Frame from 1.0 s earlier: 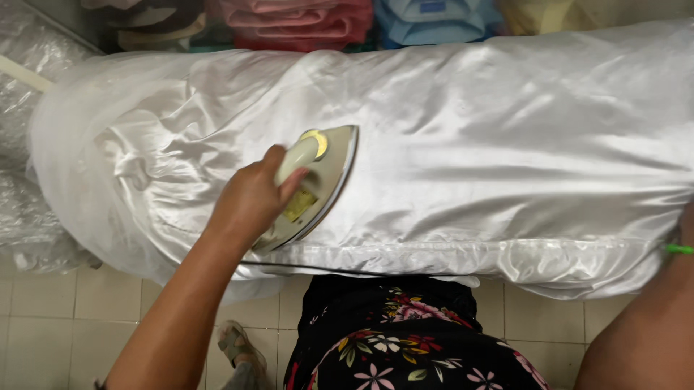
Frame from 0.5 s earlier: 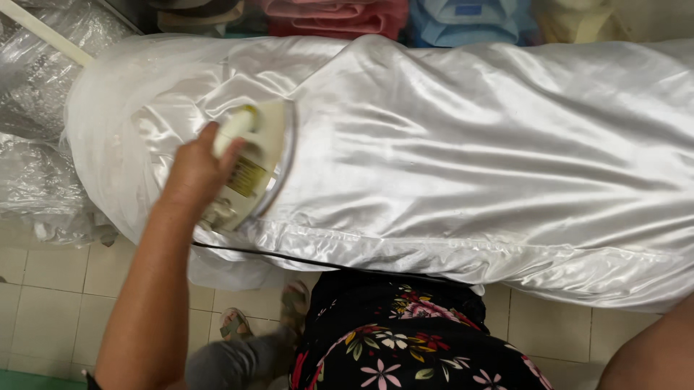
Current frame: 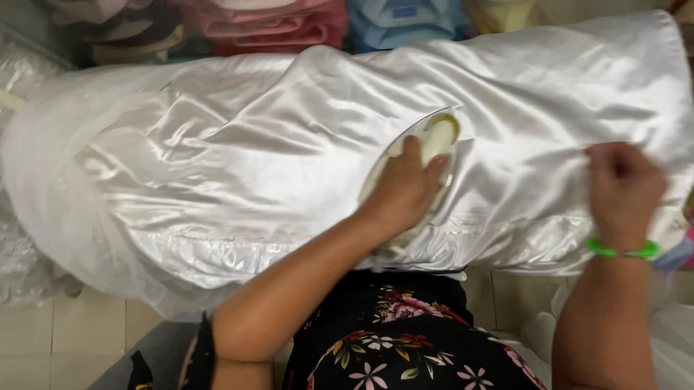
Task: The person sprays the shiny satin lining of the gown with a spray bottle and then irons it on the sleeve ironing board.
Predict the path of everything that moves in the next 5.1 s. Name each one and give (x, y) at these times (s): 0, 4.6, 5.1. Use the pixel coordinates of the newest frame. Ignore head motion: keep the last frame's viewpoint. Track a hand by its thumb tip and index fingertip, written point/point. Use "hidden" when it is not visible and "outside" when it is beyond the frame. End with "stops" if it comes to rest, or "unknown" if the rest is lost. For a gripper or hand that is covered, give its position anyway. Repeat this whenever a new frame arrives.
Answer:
cream electric iron: (418, 173) outside outside
white satin gown with tulle: (331, 168) (474, 144) (474, 144)
right hand: (598, 150)/(594, 153) outside outside

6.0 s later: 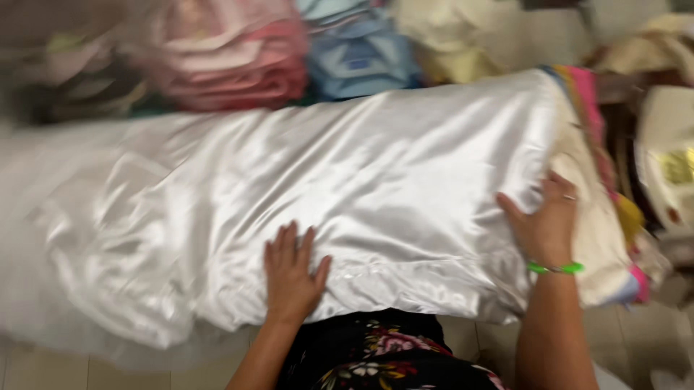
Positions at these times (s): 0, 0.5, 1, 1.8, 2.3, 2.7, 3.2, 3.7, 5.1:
cream electric iron: (670, 160) (670, 160) (670, 160) (670, 160) (670, 160) (670, 160) (670, 160) (630, 138) hidden
white satin gown with tulle: (293, 211) (258, 222) (226, 229) (258, 224) (270, 223) (268, 218) (262, 222) (277, 218) (280, 219)
left hand: (329, 264)/(314, 234) (310, 267)/(292, 254) (360, 265)/(354, 267) (277, 311)/(254, 290) (268, 304)/(252, 289) (261, 297)/(256, 293) (261, 296)/(258, 290) stops
right hand: (500, 206)/(542, 185) (524, 167)/(517, 167) (398, 198)/(403, 184) (520, 149)/(528, 153) (565, 151)/(560, 155) (402, 122)/(431, 96) (369, 154)/(373, 122) (648, 91)/(653, 87) unknown

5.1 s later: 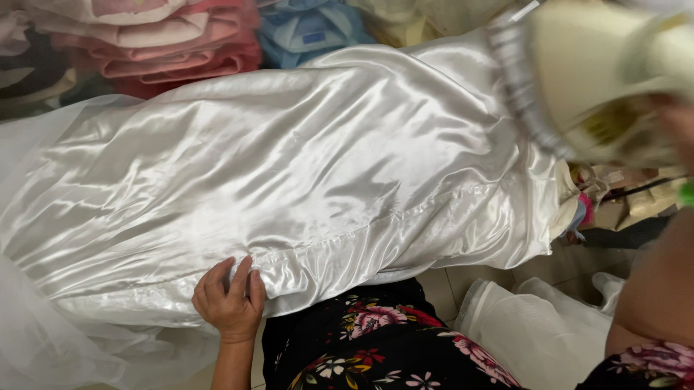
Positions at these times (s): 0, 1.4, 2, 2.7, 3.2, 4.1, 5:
cream electric iron: hidden hidden (220, 207) (97, 283) (46, 251) outside outside
white satin gown with tulle: (266, 195) (238, 202) (218, 221) (226, 209) (228, 214) (220, 201) (200, 203)
left hand: (252, 275)/(251, 266) (253, 280)/(252, 274) (267, 291)/(263, 279) (262, 289)/(261, 278) (263, 289)/(260, 278) (262, 278)/(256, 274) outside

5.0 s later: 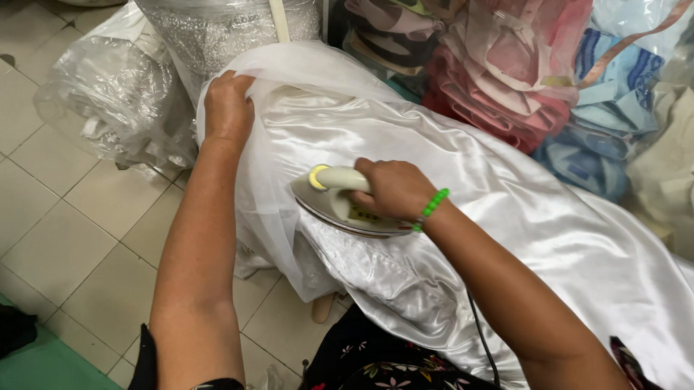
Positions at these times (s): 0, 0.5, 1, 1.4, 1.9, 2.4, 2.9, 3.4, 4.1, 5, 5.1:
cream electric iron: (347, 200) (336, 143) (330, 145) (406, 153) (389, 218) (345, 194) (352, 210) (378, 240) (442, 222) (370, 201) (364, 195)
left hand: (246, 105)/(260, 91) (261, 137)/(255, 123) (263, 142)/(260, 129) (267, 142)/(261, 129) (272, 140)/(264, 125) (269, 140)/(263, 125) (271, 141)/(266, 125) (269, 140)/(264, 125) (343, 252)/(310, 243) (326, 253)/(318, 257) (324, 252)/(317, 258)
right hand: (356, 201)/(360, 183) (341, 134)/(353, 122) (336, 138)/(345, 121) (419, 146)/(431, 131) (410, 225)/(415, 205) (360, 197)/(365, 177) (371, 215)/(376, 192) (401, 251)/(398, 223) (457, 232)/(464, 211) (380, 205)/(383, 187) (379, 199)/(379, 183)

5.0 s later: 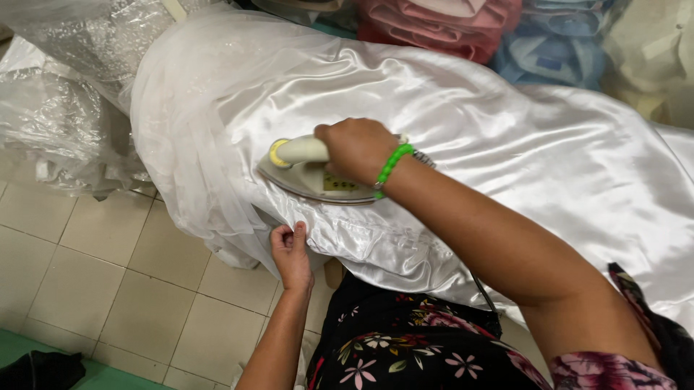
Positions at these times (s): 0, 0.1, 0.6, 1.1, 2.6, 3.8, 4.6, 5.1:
cream electric iron: (317, 170) (308, 166) (418, 106) (435, 233) (462, 221) (574, 209) (488, 215) (477, 177)
white satin gown with tulle: (390, 173) (388, 174) (391, 177) (396, 170) (417, 173) (434, 185) (418, 178) (416, 189)
left hand: (299, 231)/(294, 237) (298, 231)/(294, 238) (295, 229)/(292, 235) (296, 228)/(292, 236) (291, 233)/(286, 240) (282, 186)/(272, 191) (256, 192)/(254, 193) (254, 205)/(256, 196)
right hand: (327, 171)/(326, 151) (325, 165)/(320, 148) (438, 95)/(439, 81) (471, 250)/(457, 217) (488, 241)/(473, 216) (607, 222)/(606, 207) (518, 234)/(508, 208) (494, 187)/(494, 170)

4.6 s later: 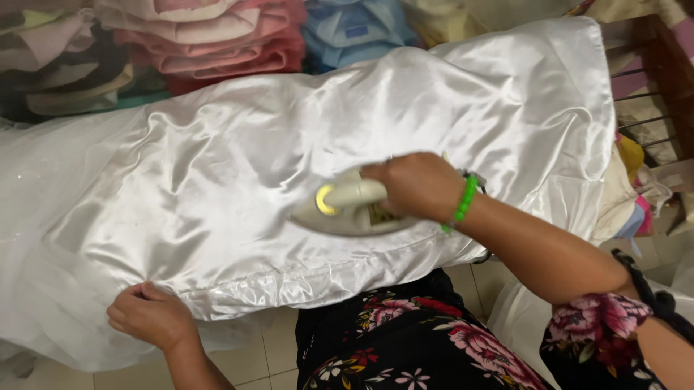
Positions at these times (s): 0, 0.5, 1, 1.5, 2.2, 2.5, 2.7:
cream electric iron: (352, 204) (326, 176) (403, 166) (394, 197) (256, 235) (379, 219) (446, 189)
white satin gown with tulle: (304, 190) (310, 199) (302, 199) (269, 210) (306, 195) (290, 209) (285, 215)
left hand: (145, 294)/(142, 297) (154, 305)/(149, 296) (152, 308)/(152, 303) (150, 316)/(142, 317) (233, 301)/(236, 305) (228, 313)/(230, 310) (225, 325)/(227, 323)
right hand: (383, 207)/(366, 188) (343, 178)/(337, 162) (421, 165)/(420, 152) (424, 200)/(414, 186) (277, 237)/(264, 219) (413, 221)/(397, 203) (484, 185)/(472, 171)

